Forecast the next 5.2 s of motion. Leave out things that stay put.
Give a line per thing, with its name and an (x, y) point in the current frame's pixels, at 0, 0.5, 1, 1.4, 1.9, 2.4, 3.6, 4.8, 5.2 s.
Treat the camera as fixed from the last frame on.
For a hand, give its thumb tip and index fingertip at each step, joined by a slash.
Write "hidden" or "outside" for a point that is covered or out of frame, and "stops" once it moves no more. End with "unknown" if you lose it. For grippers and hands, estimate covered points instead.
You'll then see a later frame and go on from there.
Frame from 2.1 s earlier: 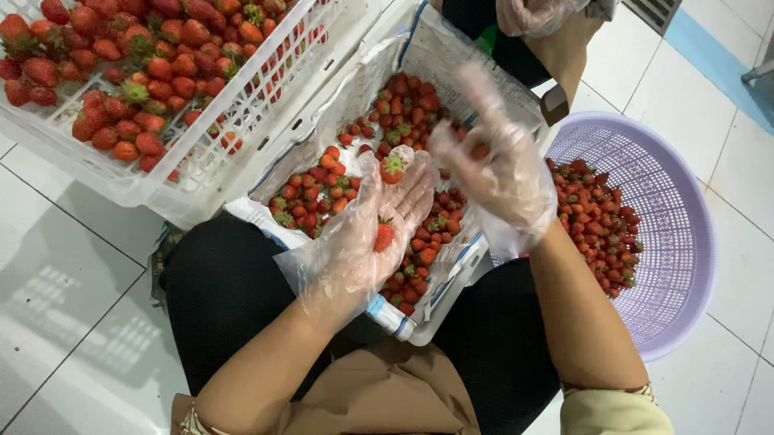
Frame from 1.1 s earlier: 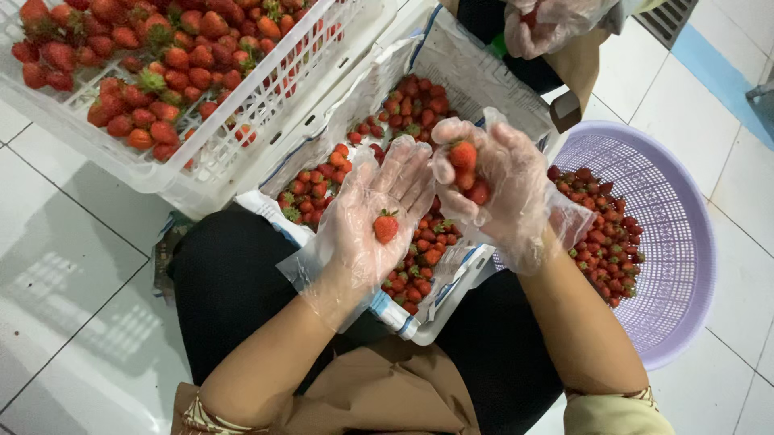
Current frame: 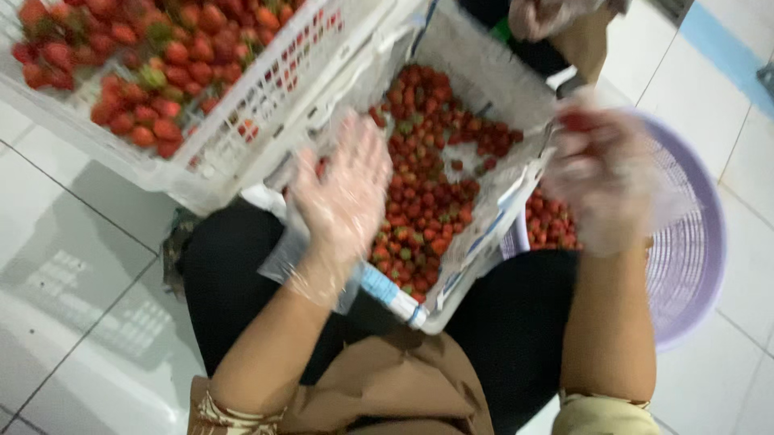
left hand: (296, 143)/(351, 110) (261, 127)/(292, 89) (255, 127)/(283, 92) (271, 131)/(303, 98) (271, 134)/(301, 102) (273, 135)/(302, 104) (274, 134)/(302, 104) stops
right hand: (603, 122)/(578, 126) (494, 181)/(508, 140) (345, 212)/(339, 153) (335, 204)/(331, 136) (340, 214)/(339, 173) (335, 212)/(342, 180) (339, 253)/(358, 246) (370, 273)/(361, 239) (388, 216)/(375, 194)

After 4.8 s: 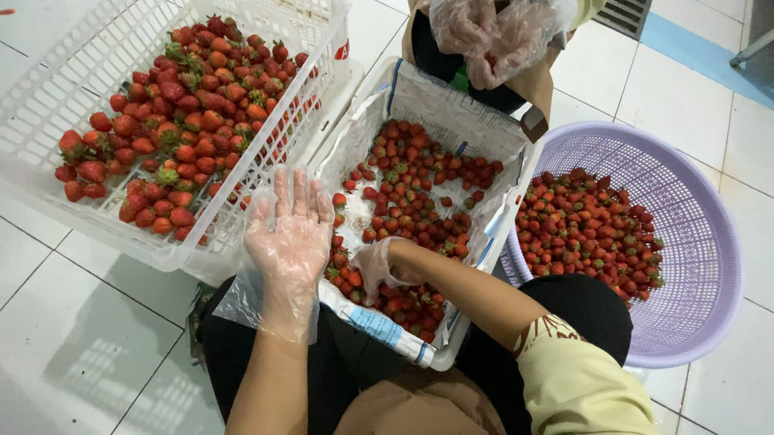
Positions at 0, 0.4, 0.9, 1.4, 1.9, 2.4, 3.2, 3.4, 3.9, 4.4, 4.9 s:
handful of strawberries: hidden hidden (376, 221) (369, 236) (338, 220) (344, 226) (341, 223) (342, 222) stops
large red strawberry: hidden hidden hidden hidden (348, 222) (356, 225) (354, 223) (355, 222) (355, 227) (362, 226) (365, 224)
left hand: (262, 197)/(280, 169) (266, 196)/(286, 171) (363, 221)/(373, 193) (347, 204)/(361, 191) (308, 196)/(325, 175) (323, 196)/(342, 173) (318, 197)/(339, 175) (318, 197)/(339, 174) (320, 199)/(340, 175) (329, 201)/(348, 181) (329, 197)/(345, 179)
right hand: (372, 306)/(362, 276) (374, 249)/(362, 232) (346, 230)/(358, 217) (371, 211)/(352, 218) (470, 92)/(413, 85) (374, 228)/(362, 204) (403, 167)/(388, 156) (404, 170)/(379, 155) (396, 178)/(393, 174) (373, 208)/(372, 206) (364, 237)/(364, 219)

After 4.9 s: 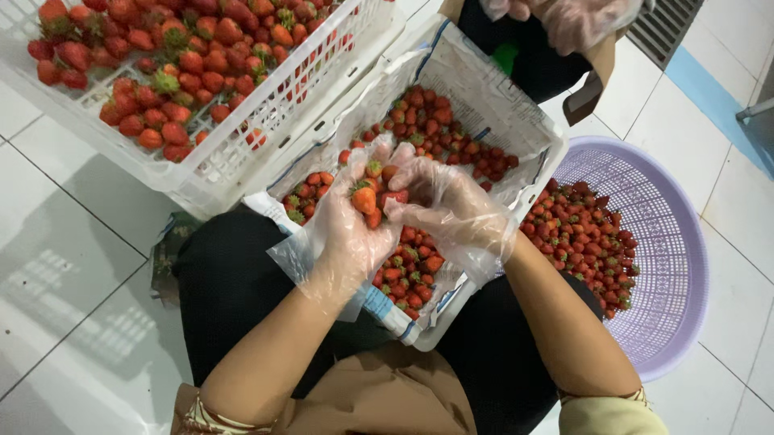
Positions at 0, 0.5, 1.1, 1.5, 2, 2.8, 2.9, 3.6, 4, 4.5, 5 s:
handful of strawberries: (373, 193) (359, 190) (358, 193) (358, 196) (374, 208) (378, 207) (378, 205) (384, 210) (385, 212) (378, 206) (390, 222)
large red strawberry: (394, 198) (427, 182) (430, 96) hidden hidden hidden hidden hidden hidden hidden hidden
left hand: (358, 159)/(380, 143) (345, 155)/(366, 131) (340, 160)/(361, 141) (339, 160)/(369, 133) (367, 170)/(401, 145) (370, 164)/(407, 139) (372, 167)/(409, 140) (377, 165)/(422, 148) (379, 173)/(408, 170) (365, 158)/(409, 140) (367, 173)/(404, 154)
right hand: (392, 212)/(395, 193) (449, 161)/(419, 166) (430, 78)/(413, 80) (404, 114)/(396, 94) (450, 160)/(427, 150) (480, 137)/(448, 150) (475, 144)/(447, 151) (472, 170)/(448, 166) (399, 197)/(394, 190) (491, 135)/(463, 150) (385, 196)/(385, 186)

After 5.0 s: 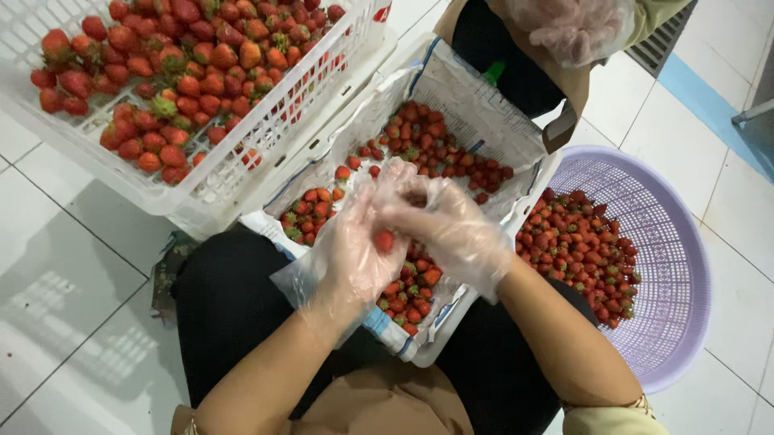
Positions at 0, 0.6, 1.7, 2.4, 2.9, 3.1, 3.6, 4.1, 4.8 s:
handful of strawberries: (385, 238) (384, 237) (620, 216) (623, 269) (644, 284) (627, 303) (631, 231) hidden hidden
left hand: (362, 190)/(398, 171) (292, 192)/(356, 157) (234, 166)/(293, 121) (252, 153)/(302, 113) (253, 152)/(302, 113) (253, 148)/(303, 110) (257, 154)/(297, 124) (256, 159)/(289, 132) (267, 163)/(299, 134)
right hand: (379, 213)/(379, 204) (380, 204)/(371, 203) (636, 203)/(619, 211) (646, 260)/(617, 253) (657, 292)/(635, 262) (633, 332)/(615, 289) (582, 233)/(607, 218) (388, 218)/(373, 199) (368, 237)/(377, 214)

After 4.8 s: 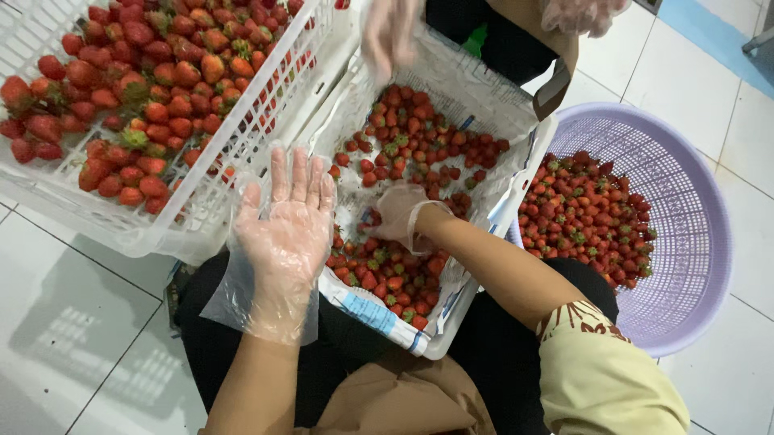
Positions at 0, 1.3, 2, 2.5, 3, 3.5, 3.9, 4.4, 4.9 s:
handful of strawberries: hidden hidden (358, 229) (369, 218) (369, 222) (365, 221) (366, 211) stops
red strawberry with green cap: hidden hidden hidden (354, 200) (350, 207) (355, 207) (350, 207) stops
left hand: (249, 182)/(278, 146) (263, 187)/(291, 158) (330, 187)/(363, 178) (334, 181)/(367, 165) (333, 191)/(361, 171) (338, 193)/(368, 178) (331, 197)/(359, 184) (318, 194)/(356, 163) (326, 194)/(362, 163)
right hand: (371, 236)/(378, 210) (388, 251)/(385, 241) (361, 266)/(346, 216) (396, 252)/(395, 216) (417, 211)/(394, 214) (375, 268)/(361, 232) (310, 75)/(301, 56) (483, 149)/(445, 129) (468, 237)/(422, 199)

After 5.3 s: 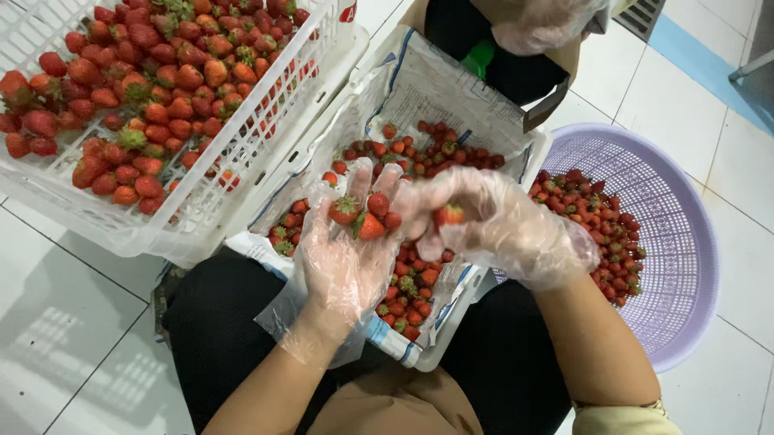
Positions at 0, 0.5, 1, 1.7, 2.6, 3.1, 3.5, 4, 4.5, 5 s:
handful of strawberries: (365, 215) (366, 213) (368, 218) (357, 219) (449, 199) (448, 225) (407, 229) (430, 234) (647, 153) hidden
red strawberry with green cap: (343, 210) (349, 209) (352, 213) (343, 213) (357, 209) (366, 215) (368, 219) (323, 184) hidden hidden
left hand: (325, 194)/(365, 165) (329, 195)/(367, 168) (331, 200)/(371, 169) (322, 194)/(361, 168) (338, 195)/(375, 167) (336, 195)/(361, 160) (343, 203)/(350, 154) (305, 167)/(319, 153) (289, 153)/(331, 138) (288, 150)/(323, 121)
right hand: (445, 242)/(432, 207) (403, 210)/(400, 198) (427, 168)/(412, 192) (467, 139)/(444, 196) (462, 160)/(430, 205) (428, 173)/(413, 190) (376, 236)/(359, 202) (408, 198)/(393, 176) (687, 141)/(651, 158) (604, 220)/(626, 194)

